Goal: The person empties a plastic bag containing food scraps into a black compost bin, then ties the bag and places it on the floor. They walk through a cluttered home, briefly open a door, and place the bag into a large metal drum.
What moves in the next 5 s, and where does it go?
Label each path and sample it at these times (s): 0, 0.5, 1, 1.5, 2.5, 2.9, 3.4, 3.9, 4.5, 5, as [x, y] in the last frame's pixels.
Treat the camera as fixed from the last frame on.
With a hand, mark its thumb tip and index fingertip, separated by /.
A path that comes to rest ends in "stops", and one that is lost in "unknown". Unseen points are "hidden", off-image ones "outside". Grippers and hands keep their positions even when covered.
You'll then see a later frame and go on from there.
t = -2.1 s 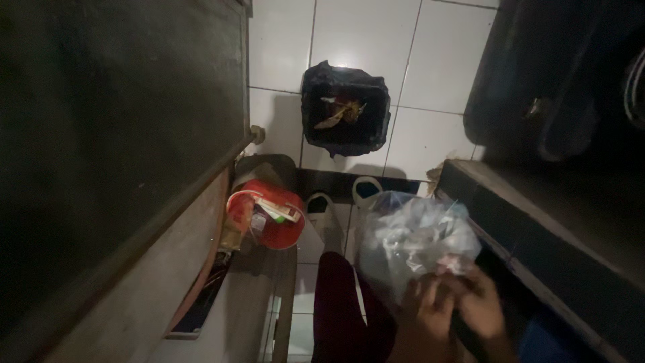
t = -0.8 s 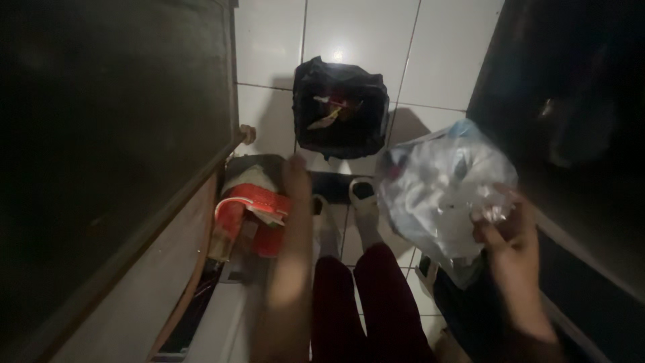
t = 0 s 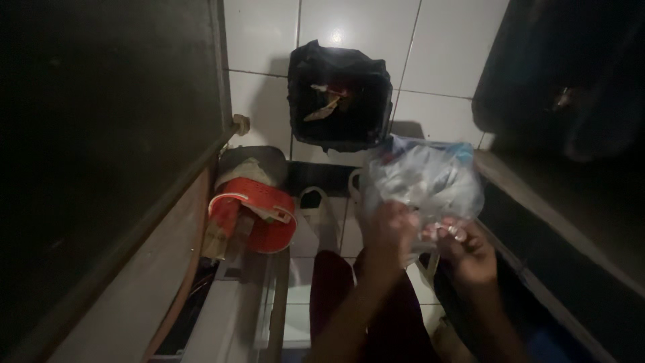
clear plastic trash bag: [423, 192] [391, 219] [338, 208] [331, 206] [316, 204] [323, 198] [324, 204] [319, 194] [322, 192] [326, 201]
yellow and brown snack wrapper: [329, 103] [329, 103] [329, 103] [346, 112] [365, 201] [345, 224] [357, 228] [345, 219] [356, 202] [362, 223]
pink wrapper: hidden hidden hidden [326, 96] [326, 96] [326, 96] [331, 96] [389, 124] [334, 217] [347, 251]
left hand: [406, 211]/[404, 209] [358, 279]/[355, 261] [339, 264]/[332, 247] [325, 254]/[322, 234] [335, 259]/[339, 245] [312, 253]/[312, 236] [323, 269]/[326, 250] [312, 246]/[312, 232] [305, 249]/[318, 235] [324, 265]/[332, 260]
right hand: [447, 237]/[447, 230] [466, 202]/[466, 200] [329, 103]/[328, 76] [363, 114]/[356, 96] [349, 239]/[346, 220] [353, 131]/[344, 129] [329, 92]/[337, 84] [403, 127]/[404, 127] [347, 222]/[348, 215] [330, 248]/[325, 239]

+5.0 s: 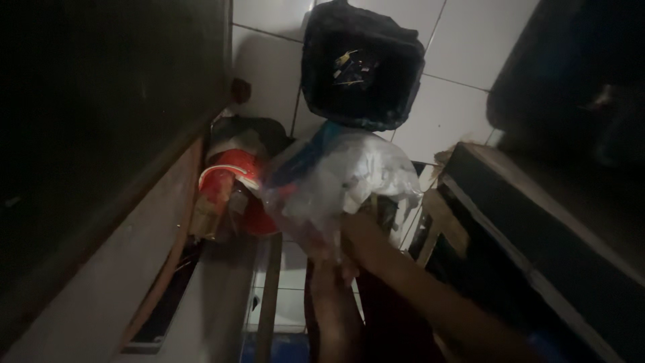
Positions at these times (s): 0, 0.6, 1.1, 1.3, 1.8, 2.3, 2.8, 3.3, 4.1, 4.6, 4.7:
clear plastic trash bag: [341, 187] [409, 265] outside hidden hidden hidden hidden hidden hidden hidden hidden
yellow and brown snack wrapper: [379, 214] [439, 319] outside hidden hidden hidden hidden hidden hidden hidden hidden
pink wrapper: [372, 246] [413, 324] outside hidden hidden hidden hidden hidden hidden hidden hidden
left hand: [334, 258]/[341, 252] [367, 345]/[376, 308] outside unknown
right hand: [338, 239]/[332, 228] [484, 247]/[502, 238] outside unknown

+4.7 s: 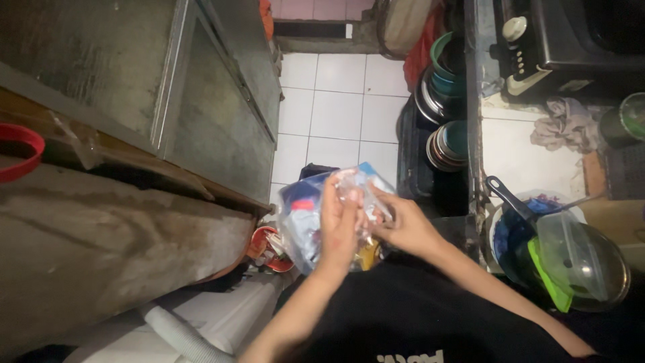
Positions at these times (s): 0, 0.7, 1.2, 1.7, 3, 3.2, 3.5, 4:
clear plastic trash bag: [328, 217] [372, 202] [342, 208] [344, 220] [340, 211] [337, 219] [342, 215] [333, 220]
yellow and brown snack wrapper: [369, 253] [374, 231] [370, 235] [357, 238] [351, 242] [347, 253] [360, 265] [362, 273]
pink wrapper: hidden hidden hidden [360, 222] [347, 239] [340, 252] [342, 247] [340, 259]
left hand: [352, 193]/[351, 175] [346, 188]/[361, 170] [365, 187]/[343, 164] [346, 189]/[340, 171] [339, 177]/[340, 186] [336, 179]/[343, 196] [327, 203]/[331, 218] [319, 230]/[318, 236]
right hand: [367, 232]/[371, 182] [410, 170]/[385, 141] [381, 167]/[355, 167] [377, 193]/[373, 198] [378, 188]/[369, 183] [371, 196]/[363, 205] [383, 224]/[383, 231] [367, 243]/[368, 251]

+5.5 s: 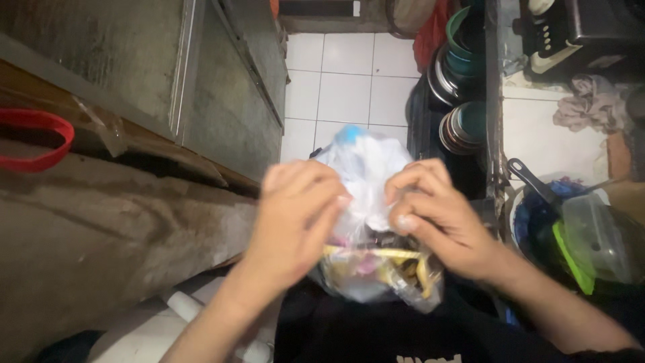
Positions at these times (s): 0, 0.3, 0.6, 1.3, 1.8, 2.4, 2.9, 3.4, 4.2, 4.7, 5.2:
clear plastic trash bag: [371, 214] [359, 213] [368, 204] [381, 219] [382, 144] [379, 214] [365, 165] [363, 184] [365, 177] [369, 190] [379, 153]
yellow and brown snack wrapper: [383, 267] [379, 252] [394, 249] [405, 268] [404, 167] [380, 220] [386, 188] [377, 205] [384, 198] [383, 210] [406, 170]
pink wrapper: [363, 265] [323, 242] [338, 252] [363, 277] [369, 187] hidden hidden [378, 192] [360, 200] [346, 207] [380, 178]
left hand: [343, 206]/[340, 201] [298, 186]/[296, 192] [338, 199]/[340, 223] [306, 235]/[293, 259] [369, 118]/[362, 143] [370, 160]/[369, 146] [378, 161]/[389, 142] [376, 163]/[352, 145] [372, 168]/[363, 120] [377, 155]/[382, 153] [351, 121]/[343, 119]
right hand: [401, 223]/[400, 228] [440, 223]/[437, 230] [457, 187]/[459, 206] [494, 230]/[514, 249] [433, 99]/[423, 106] [402, 145]/[393, 140] [394, 139]/[378, 135] [384, 156]/[375, 153] [398, 163]/[391, 151] [397, 162]/[395, 151] [446, 123]/[449, 125]

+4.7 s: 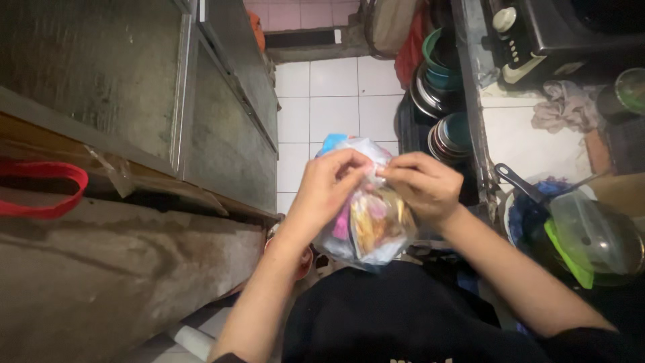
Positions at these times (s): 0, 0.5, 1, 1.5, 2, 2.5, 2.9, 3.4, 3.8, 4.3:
clear plastic trash bag: [363, 204] [367, 168] [358, 193] [342, 196] [310, 230] [296, 275] outside outside outside outside
yellow and brown snack wrapper: [378, 222] [394, 182] [377, 200] [365, 209] [339, 230] [315, 267] outside outside outside outside
pink wrapper: [343, 222] [372, 192] [359, 210] [343, 218] [329, 245] [318, 289] outside outside outside outside
left hand: [367, 170]/[371, 168] [338, 142]/[331, 140] [358, 151]/[353, 156] [331, 164]/[329, 173] [278, 219]/[285, 226] [262, 282]/[268, 285] outside outside outside outside
right hand: [386, 175]/[382, 165] [427, 136]/[429, 138] [384, 151]/[384, 149] [362, 192]/[356, 178] [329, 204]/[324, 202] [307, 249]/[305, 241] [269, 339]/[271, 339] outside outside outside

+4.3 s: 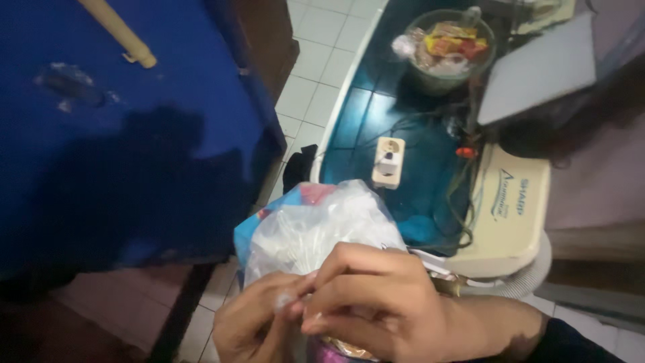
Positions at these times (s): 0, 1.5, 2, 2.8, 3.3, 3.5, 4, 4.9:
clear plastic trash bag: [317, 252] [285, 24] outside outside outside outside outside outside
yellow and brown snack wrapper: [348, 349] [296, 36] outside outside outside outside outside outside
pink wrapper: [328, 356] [277, 33] outside outside outside outside outside outside
left hand: [298, 295]/[307, 280] outside outside outside outside outside outside outside
right hand: [316, 322]/[314, 309] [308, 11]/[314, 3] outside outside outside outside outside outside

